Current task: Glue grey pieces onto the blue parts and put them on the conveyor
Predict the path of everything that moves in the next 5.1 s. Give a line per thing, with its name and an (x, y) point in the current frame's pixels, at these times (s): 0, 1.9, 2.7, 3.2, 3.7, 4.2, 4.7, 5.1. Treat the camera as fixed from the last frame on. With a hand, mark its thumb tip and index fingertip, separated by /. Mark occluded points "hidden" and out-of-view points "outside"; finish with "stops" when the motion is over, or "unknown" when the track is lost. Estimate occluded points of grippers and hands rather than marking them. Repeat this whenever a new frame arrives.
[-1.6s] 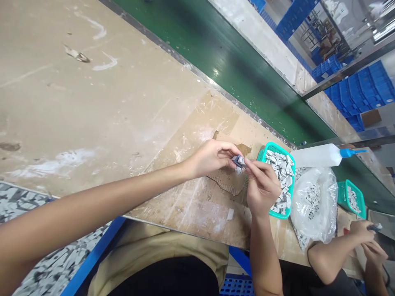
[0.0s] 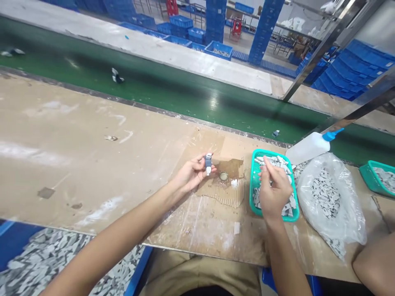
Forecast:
small blue plastic part: (209, 163) (111, 110) stops
small blue plastic part: (276, 132) (276, 132) (236, 143) (207, 162) (199, 155) (201, 157) (200, 158) (216, 173)
small grey piece: hidden (252, 159) (270, 164) (230, 173) (227, 174) (223, 176) (225, 173) (229, 172)
left hand: (207, 167)/(210, 155) (236, 120)/(229, 112) (231, 143)/(227, 135) (219, 164)/(220, 159) (212, 154)/(212, 153) (215, 157)/(215, 156) (216, 159)/(216, 156) (225, 179)/(227, 171)
right hand: (267, 169)/(264, 158) outside (332, 171)/(328, 162) (233, 176)/(231, 167) (230, 180)/(227, 174) (228, 182)/(222, 175) (227, 179)/(226, 172) (237, 176)/(230, 170)

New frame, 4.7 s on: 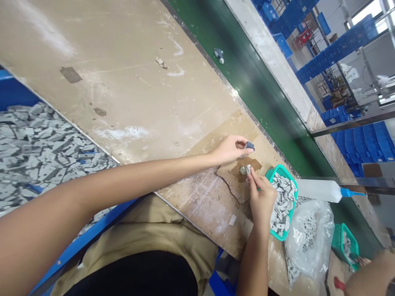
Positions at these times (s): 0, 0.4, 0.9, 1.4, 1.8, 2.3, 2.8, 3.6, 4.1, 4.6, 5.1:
small blue plastic part: (249, 146) (251, 167) (247, 172) (246, 171) (240, 167) (226, 154) (224, 134) (236, 99) (225, 77) stops
small blue plastic part: hidden hidden (319, 168) (319, 168) (319, 168) (319, 168) (319, 168) (319, 168) (323, 159) (328, 164) (334, 177)
small grey piece: (249, 169) (263, 173) (255, 171) (255, 170) (254, 165) (247, 153) (247, 135) hidden hidden hidden hidden
left hand: (252, 153)/(253, 150) (250, 175)/(257, 170) (250, 179)/(257, 176) (253, 180)/(258, 175) (250, 175)/(256, 169) (241, 157)/(248, 152) (242, 139)/(245, 137) (260, 110)/(261, 106) (288, 147)/(292, 141) (284, 144)/(283, 139) (268, 165)/(261, 147)
right hand: (250, 176)/(249, 169) (267, 181)/(266, 172) (265, 183)/(259, 172) (264, 186)/(256, 170) (261, 181)/(259, 166) (297, 191)/(298, 182) (267, 185)/(275, 174) (278, 184)/(270, 175) (278, 181)/(270, 173) (276, 181)/(268, 173) (277, 177)/(278, 171)

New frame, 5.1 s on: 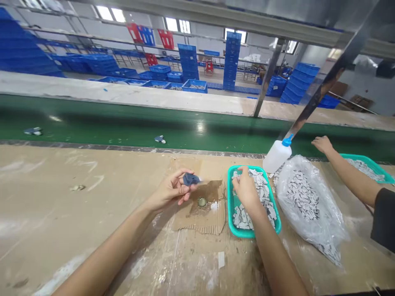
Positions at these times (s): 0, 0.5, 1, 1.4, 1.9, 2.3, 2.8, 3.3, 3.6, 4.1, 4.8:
small blue plastic part: (190, 178) (169, 182) (157, 184) (168, 183) (190, 187) (199, 196) (202, 195) (207, 198) (201, 194) (195, 188) (192, 140)
small grey piece: (239, 171) (208, 187) (199, 200) (200, 201) (201, 190) (196, 194) (195, 193) (199, 193) (193, 187) (191, 181) hidden
left hand: (192, 190)/(190, 176) (183, 187)/(180, 180) (179, 179)/(181, 174) (183, 179)/(184, 174) (194, 192)/(194, 184) (197, 202)/(199, 194) (198, 201)/(200, 196) (202, 199)/(205, 189) (190, 197)/(194, 186) (186, 192)/(189, 182) (194, 139)/(193, 136)
right hand: (237, 178)/(237, 171) (209, 192)/(209, 188) (203, 204)/(201, 202) (203, 206)/(201, 204) (206, 195)/(200, 189) (206, 197)/(194, 193) (209, 200)/(192, 195) (206, 196)/(201, 188) (244, 184)/(243, 183) (241, 192)/(240, 192) (236, 186)/(238, 180)

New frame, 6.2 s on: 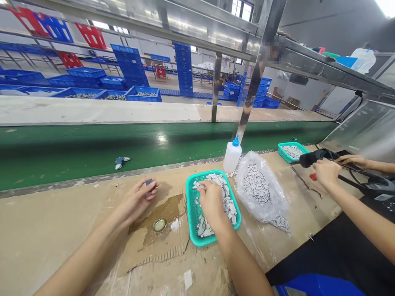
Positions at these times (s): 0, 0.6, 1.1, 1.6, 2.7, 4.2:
small blue plastic part: (149, 183) (52, 231) outside (28, 251) (115, 236) (71, 239)
small grey piece: (198, 186) (165, 210) (156, 225) (155, 228) (144, 221) (133, 210)
left hand: (155, 184)/(153, 180) (128, 210)/(135, 205) (109, 211)/(121, 207) (114, 210)/(126, 207) (147, 233)/(149, 223) (127, 221)/(132, 210)
right hand: (203, 188)/(196, 183) (168, 214)/(163, 209) (160, 227)/(159, 228) (158, 230)/(158, 231) (158, 222)/(141, 221) (200, 193)/(197, 185)

